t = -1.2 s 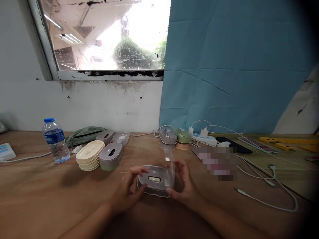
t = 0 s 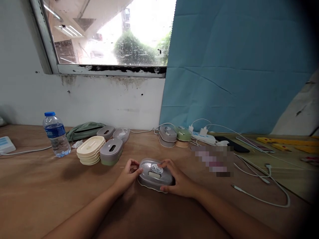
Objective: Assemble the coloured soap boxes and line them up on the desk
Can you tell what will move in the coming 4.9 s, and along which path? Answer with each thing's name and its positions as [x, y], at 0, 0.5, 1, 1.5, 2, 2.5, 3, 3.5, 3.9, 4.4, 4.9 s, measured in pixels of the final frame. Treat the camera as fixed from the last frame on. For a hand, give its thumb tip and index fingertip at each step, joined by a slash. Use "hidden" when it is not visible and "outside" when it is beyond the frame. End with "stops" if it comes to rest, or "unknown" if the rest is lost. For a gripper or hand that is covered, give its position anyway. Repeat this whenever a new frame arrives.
grey soap box with cream base: [156, 177] [152, 177] [151, 178] [152, 174] [150, 142] [152, 138] stops
clear lid with sticker: [156, 171] [153, 171] [152, 172] [152, 168] [150, 138] [152, 134] stops
grey slotted soap box insert: [112, 149] [112, 149] [112, 149] [112, 149] [112, 149] [112, 149] [110, 147] [110, 146] [145, 151] [166, 158] [160, 175]
cream soap box base: [91, 145] [91, 145] [91, 145] [91, 145] [91, 145] [91, 145] [91, 142] [90, 143] [98, 134] [160, 183] [159, 191]
left hand: [143, 167]/[138, 165] [140, 164]/[138, 163] [139, 163]/[137, 162] [133, 159]/[131, 158] [130, 161]/[128, 159] [125, 159]/[128, 156] [99, 149]/[98, 144] [93, 150]/[94, 145] [101, 147]/[106, 142] [143, 186]/[148, 177] [147, 187]/[146, 160]
right hand: [161, 189]/[158, 168] [155, 188]/[156, 170] [159, 192]/[153, 175] [164, 187]/[153, 168] [149, 149]/[147, 141] [142, 145]/[139, 138] [107, 163]/[109, 152] [110, 158]/[112, 154] [155, 168]/[151, 161] [184, 174]/[177, 166] [179, 181]/[172, 178]

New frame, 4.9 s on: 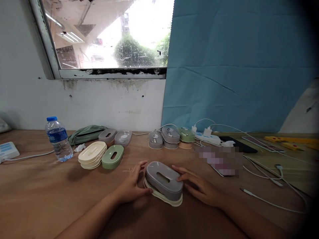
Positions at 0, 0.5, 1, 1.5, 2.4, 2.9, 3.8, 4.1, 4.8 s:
grey slotted soap box insert: [164, 180] [163, 185] [164, 186] [159, 184] [156, 178] [154, 178] [153, 164] [152, 134] [154, 134]
cream soap box base: [163, 197] [162, 200] [161, 201] [158, 198] [156, 187] [153, 190] hidden hidden hidden
clear lid with sticker: [123, 137] [123, 137] [125, 135] [127, 129] [156, 155] [154, 172] [152, 159] [153, 129] [155, 129]
left hand: [151, 192]/[149, 163] [149, 197]/[152, 171] [125, 139]/[125, 130] [125, 129]/[121, 124] [145, 183]/[144, 177] [142, 191]/[142, 160] [131, 158]/[128, 153] [130, 158]/[125, 155] [132, 165]/[133, 164]
right hand: [185, 185]/[176, 182] [177, 212]/[170, 183] [179, 214]/[167, 173] [178, 205]/[165, 168] [157, 165]/[155, 150] [163, 190]/[151, 164] [160, 177]/[153, 157] [151, 141]/[154, 129] [147, 139]/[150, 131]

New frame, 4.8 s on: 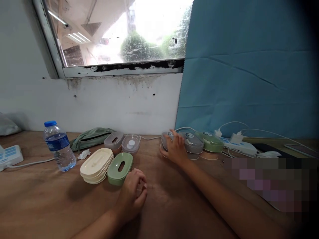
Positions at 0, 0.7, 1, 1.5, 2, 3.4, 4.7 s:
green slotted soap box insert: [120, 167] [122, 165] [137, 168] [188, 191] [194, 180] [182, 195] [185, 201]
cream soap box base: [97, 162] [97, 162] [97, 162] [99, 160] hidden [186, 218] [188, 224]
left hand: [144, 187]/[146, 186] [124, 178]/[127, 172] [130, 188]/[137, 184] [106, 164]/[95, 153] unknown
right hand: [161, 147]/[164, 137] [133, 175]/[127, 165] [146, 181]/[141, 176] [201, 212]/[194, 209] [204, 199]/[199, 192] [194, 225]/[182, 200] [203, 238]/[185, 201]

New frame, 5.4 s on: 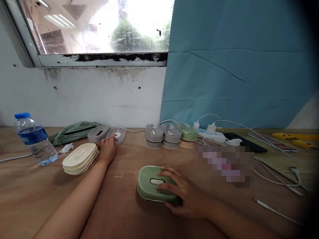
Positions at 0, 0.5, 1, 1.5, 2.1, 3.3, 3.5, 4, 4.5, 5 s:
green slotted soap box insert: [158, 183] [157, 183] [157, 183] [163, 183] [158, 183] [153, 190] [150, 193] [133, 152] [132, 145] [132, 144]
cream soap box base: [154, 199] [153, 200] [154, 200] [165, 198] [158, 199] [150, 205] [146, 208] hidden hidden hidden
clear lid with sticker: [118, 135] [118, 133] [167, 151] [185, 169] [178, 170] [153, 182] [151, 184] [134, 147] [132, 140] [133, 139]
left hand: [114, 142]/[117, 135] [119, 143]/[120, 145] [139, 149]/[130, 149] [162, 185]/[165, 184] [143, 163]/[144, 159] [141, 176]/[145, 160] [139, 173]/[143, 160] [118, 147]/[117, 148] [130, 161]/[124, 142] [131, 156]/[126, 142]
right hand: [170, 202]/[158, 189] [171, 204]/[158, 188] [175, 200]/[169, 177] [190, 206]/[175, 166] [183, 195]/[186, 163] [176, 206]/[157, 185] [170, 210]/[156, 198] [134, 164]/[129, 157] [130, 153]/[129, 142] [130, 152]/[130, 141]

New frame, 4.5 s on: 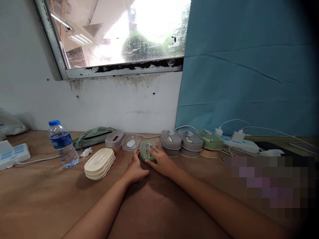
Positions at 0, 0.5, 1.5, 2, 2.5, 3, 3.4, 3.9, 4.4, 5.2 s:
green slotted soap box insert: [149, 153] [150, 151] [152, 143] stops
clear lid with sticker: [149, 147] [150, 146] [152, 139] stops
grey slotted soap box insert: [115, 139] [115, 139] [115, 139] [115, 139] [113, 139] [122, 127] [176, 145] [173, 181] [174, 187] [173, 190]
cream soap box base: [99, 160] [99, 160] [99, 160] [107, 159] [101, 157] [89, 142] [164, 186] [167, 200] [170, 204] [170, 207]
left hand: [147, 170]/[140, 149] [148, 164]/[142, 149] [134, 156]/[136, 151] [116, 160]/[105, 144] [107, 161]/[96, 147] [99, 145]/[94, 134] [156, 205]/[164, 174] [160, 188]/[161, 156] [169, 207]/[167, 169] [128, 150]/[133, 144]
right hand: [147, 161]/[145, 149] [147, 160]/[147, 148] [148, 151]/[148, 142] [131, 150]/[130, 146] [113, 147]/[113, 142] [122, 138]/[123, 131] [187, 163]/[183, 151] [199, 193]/[185, 185] [189, 212]/[177, 179] [191, 219]/[173, 185]

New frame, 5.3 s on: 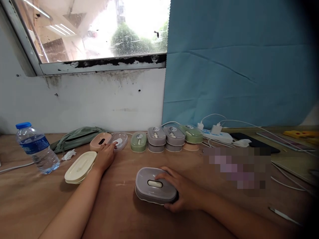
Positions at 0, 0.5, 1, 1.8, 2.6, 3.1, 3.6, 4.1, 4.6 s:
grey slotted soap box insert: [156, 185] [156, 185] [157, 187] [157, 191] [157, 189] [155, 185] [153, 186] [139, 169] [138, 137]
cream soap box base: [152, 201] [153, 202] [154, 205] [158, 206] [154, 204] hidden hidden hidden hidden
clear lid with sticker: [119, 141] [117, 134] [139, 137] [172, 166] [157, 181] [156, 181] [153, 182] [140, 163] [138, 132]
left hand: [113, 150]/[118, 143] [106, 135]/[102, 135] [120, 132]/[116, 134] [163, 188]/[150, 174] [146, 182]/[142, 181] [141, 182]/[144, 170] [138, 180]/[144, 170] [127, 150]/[128, 147] [142, 151]/[130, 138]
right hand: [170, 210]/[156, 180] [171, 210]/[157, 179] [172, 211]/[156, 173] [173, 184]/[170, 152] [172, 210]/[159, 170] [168, 204]/[161, 170] [171, 205]/[158, 184] [155, 178]/[145, 166] [138, 141]/[135, 131]

